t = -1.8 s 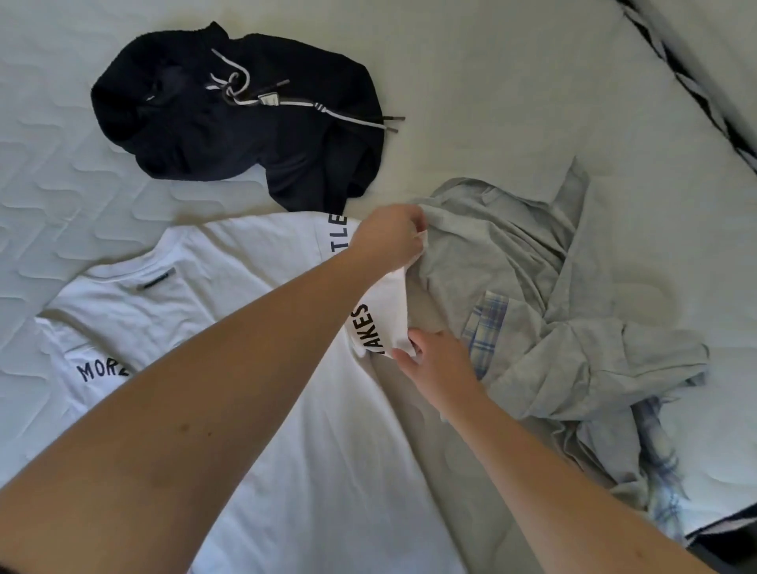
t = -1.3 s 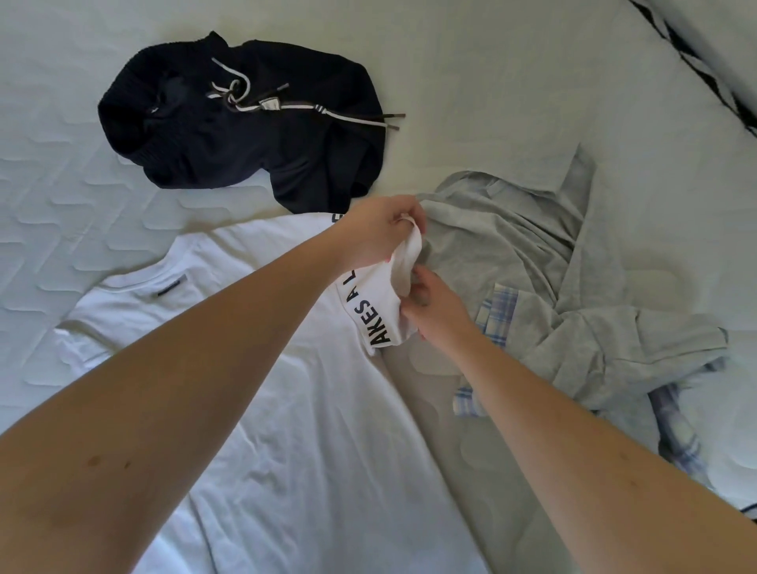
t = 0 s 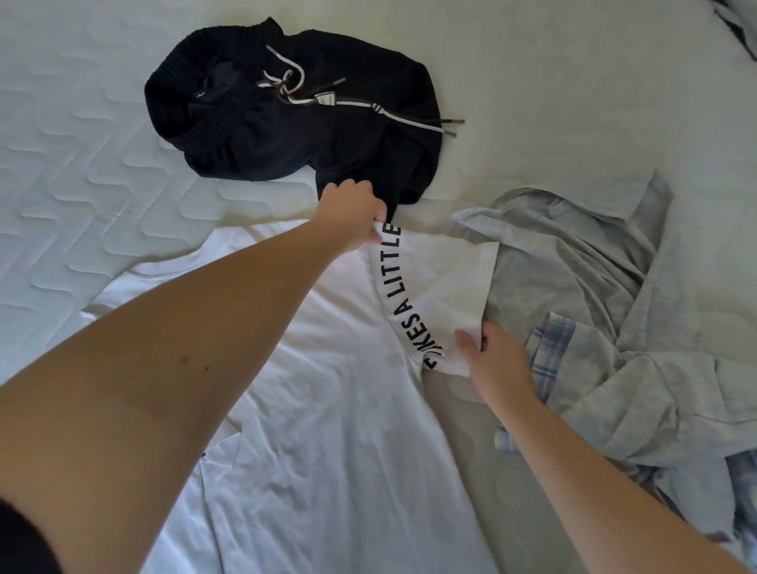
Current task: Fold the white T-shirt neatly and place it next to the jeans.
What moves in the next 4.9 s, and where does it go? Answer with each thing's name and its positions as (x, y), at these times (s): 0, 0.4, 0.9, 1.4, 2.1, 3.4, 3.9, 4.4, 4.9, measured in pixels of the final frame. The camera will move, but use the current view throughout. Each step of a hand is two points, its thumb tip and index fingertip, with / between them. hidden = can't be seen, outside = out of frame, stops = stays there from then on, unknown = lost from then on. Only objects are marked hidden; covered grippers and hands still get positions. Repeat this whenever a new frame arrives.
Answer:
white T-shirt with black lettering: (313, 426) (312, 425) (281, 442) (252, 446) (251, 434) (261, 481) (264, 491) (262, 507) (259, 525)
left hand: (383, 233)/(381, 219) (366, 217)/(366, 219) (322, 225)/(326, 218) (255, 255)/(255, 246) (226, 289)/(227, 288) (335, 469)/(338, 464) (374, 505)/(369, 491) outside outside
right hand: (459, 329)/(463, 334) (425, 318)/(439, 337) (354, 342)/(359, 366) (269, 379)/(282, 379) (266, 402)/(237, 371) (404, 559)/(419, 518) outside outside outside

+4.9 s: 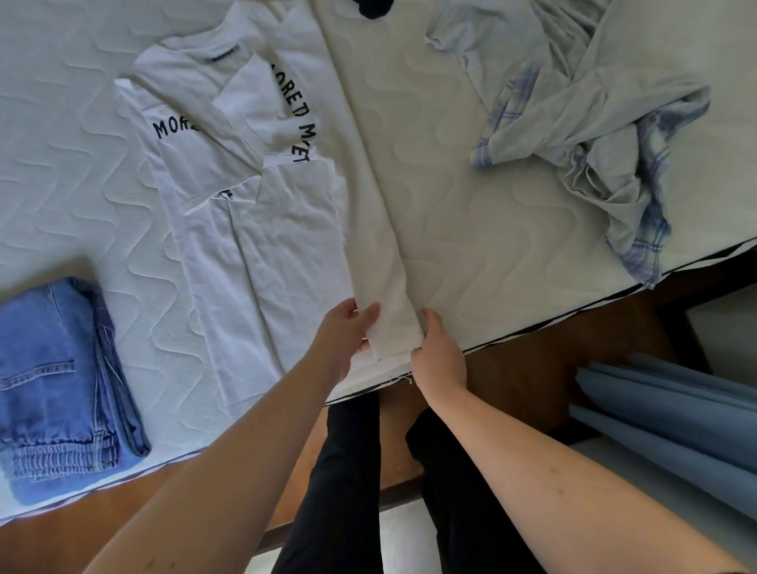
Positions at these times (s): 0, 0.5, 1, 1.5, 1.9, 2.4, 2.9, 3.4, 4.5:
white T-shirt with black lettering: (284, 207) (286, 207) (284, 203) (285, 204) (280, 201) (277, 199) (273, 202) (278, 186) (266, 191)
left hand: (375, 305)/(377, 303) (388, 341)/(381, 341) (376, 345)/(371, 353) (377, 349)/(364, 358) (341, 290)/(339, 299) (270, 211)/(274, 207) (279, 164)/(280, 145) (253, 155)/(260, 141) (304, 175)/(305, 181)
right hand: (419, 341)/(427, 306) (434, 345)/(428, 356) (420, 347)/(432, 353) (431, 350)/(435, 377) (422, 314)/(426, 314) (353, 251)/(360, 234) (327, 179)/(333, 151) (341, 166)/(336, 149) (363, 167)/(342, 160)

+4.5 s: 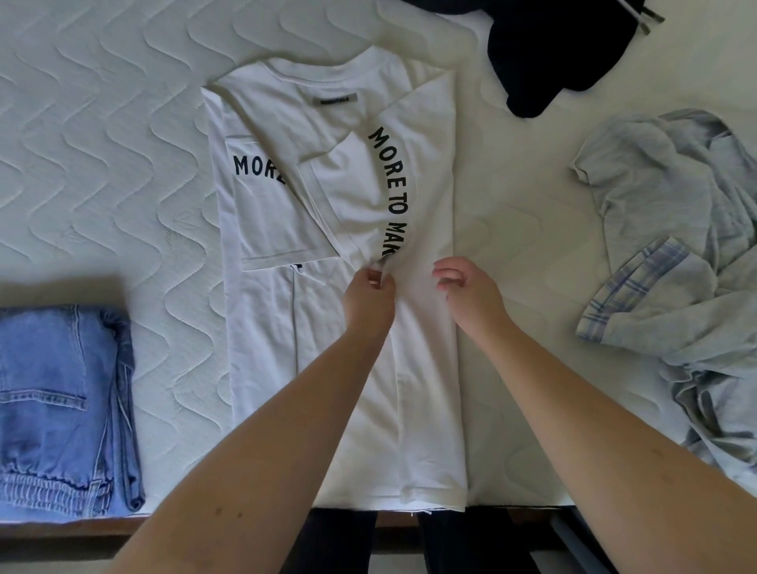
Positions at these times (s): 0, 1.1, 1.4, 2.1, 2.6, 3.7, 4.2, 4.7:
left hand: (387, 273)/(386, 279) (423, 390)/(419, 382) (429, 408)/(423, 401) (421, 474)/(415, 467) (416, 484)/(407, 498) (365, 294)/(368, 290) (369, 203)/(372, 190) (442, 86)/(430, 74)
right hand: (454, 286)/(434, 269) (446, 322)/(453, 329) (445, 363)/(452, 373) (442, 460)/(446, 446) (455, 489)/(467, 503) (453, 317)/(461, 282) (448, 244)/(456, 215) (440, 199)/(452, 202)

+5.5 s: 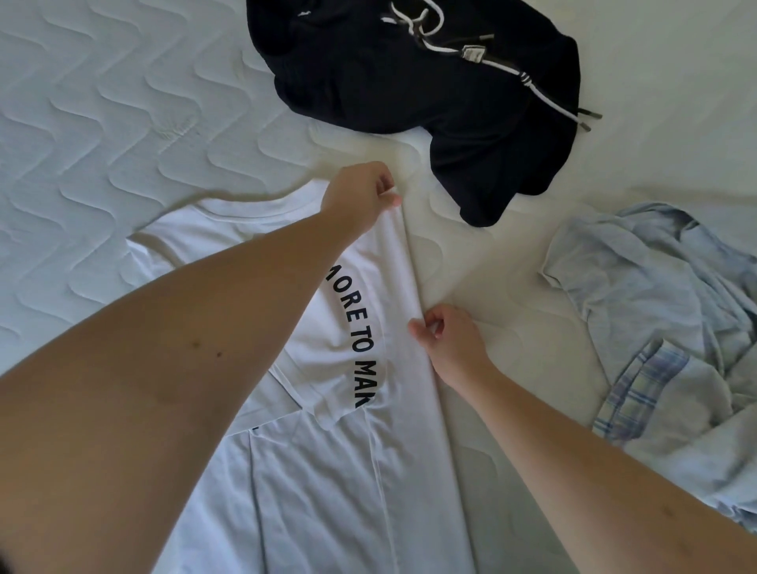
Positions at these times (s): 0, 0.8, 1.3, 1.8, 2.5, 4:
left hand: (396, 195)/(389, 186) (352, 217)/(346, 201) (288, 287)/(270, 298) (300, 344)/(300, 316) (350, 368)/(332, 345) (369, 372)/(351, 331)
right hand: (414, 320)/(425, 324) (424, 317)/(426, 322) (391, 301)/(382, 284) (378, 271)/(363, 279) (385, 275)/(386, 283) (371, 308)/(369, 268)

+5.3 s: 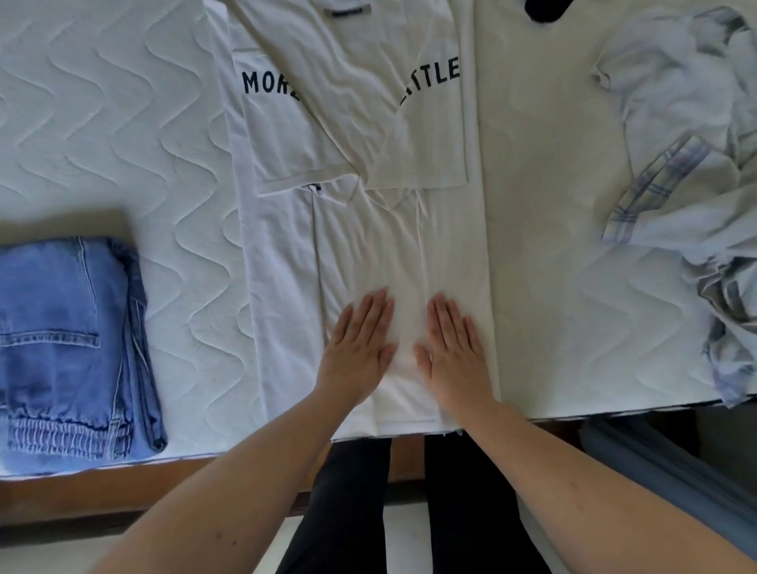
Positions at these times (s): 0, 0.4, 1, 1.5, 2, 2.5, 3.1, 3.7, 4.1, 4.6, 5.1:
white T-shirt with black lettering: (364, 207) (364, 207) (364, 205) (367, 213) (365, 217) (369, 242) (382, 359) (360, 280) (368, 254) (369, 248) (374, 252)
left hand: (390, 341)/(382, 301) (368, 429)/(367, 386) (276, 394)/(263, 398) (278, 435)/(276, 411) (269, 450)/(280, 419) (250, 464)/(260, 456) outside (202, 377)/(240, 368) (214, 231)/(241, 224) (227, 156)/(245, 145) (247, 140)/(252, 130)
right hand: (421, 344)/(436, 305) (418, 422)/(429, 376) (473, 378)/(489, 371) (493, 405)/(490, 381) (499, 426)/(481, 396) (530, 438)/(499, 410) outside/(560, 522) (534, 353)/(492, 347) (485, 176)/(467, 173) (450, 105)/(442, 109) (440, 97)/(440, 97)

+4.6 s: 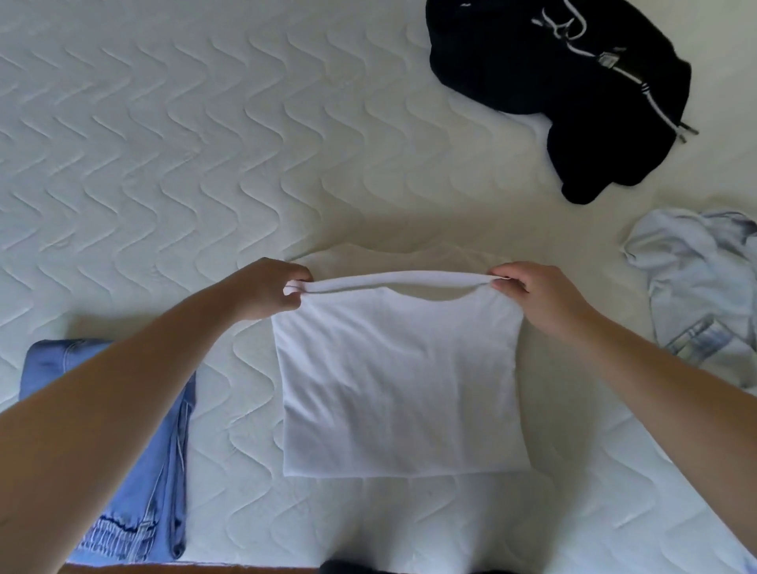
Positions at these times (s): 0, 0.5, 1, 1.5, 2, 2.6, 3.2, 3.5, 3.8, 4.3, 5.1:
white T-shirt with black lettering: (402, 369) (403, 360) (403, 355) (403, 354) (405, 339) (425, 216) (424, 300) (422, 296) (422, 294) (446, 335) (473, 357)
left hand: (293, 297)/(309, 286) (309, 273)/(314, 262) (311, 262)/(312, 250) (323, 273)/(307, 250) (306, 273)/(304, 263) (261, 253)/(293, 230) (321, 410)/(329, 379) (306, 353)/(300, 350) (320, 362)/(313, 363) (382, 446)/(374, 432) (429, 491)/(407, 510)
right hand: (494, 281)/(486, 279) (483, 258)/(483, 254) (484, 246)/(485, 246) (470, 271)/(483, 253) (496, 266)/(512, 254) (607, 267)/(582, 233) (535, 406)/(526, 387) (534, 357)/(537, 363) (527, 358)/(533, 368) (581, 370)/(588, 371) (536, 470)/(536, 460)

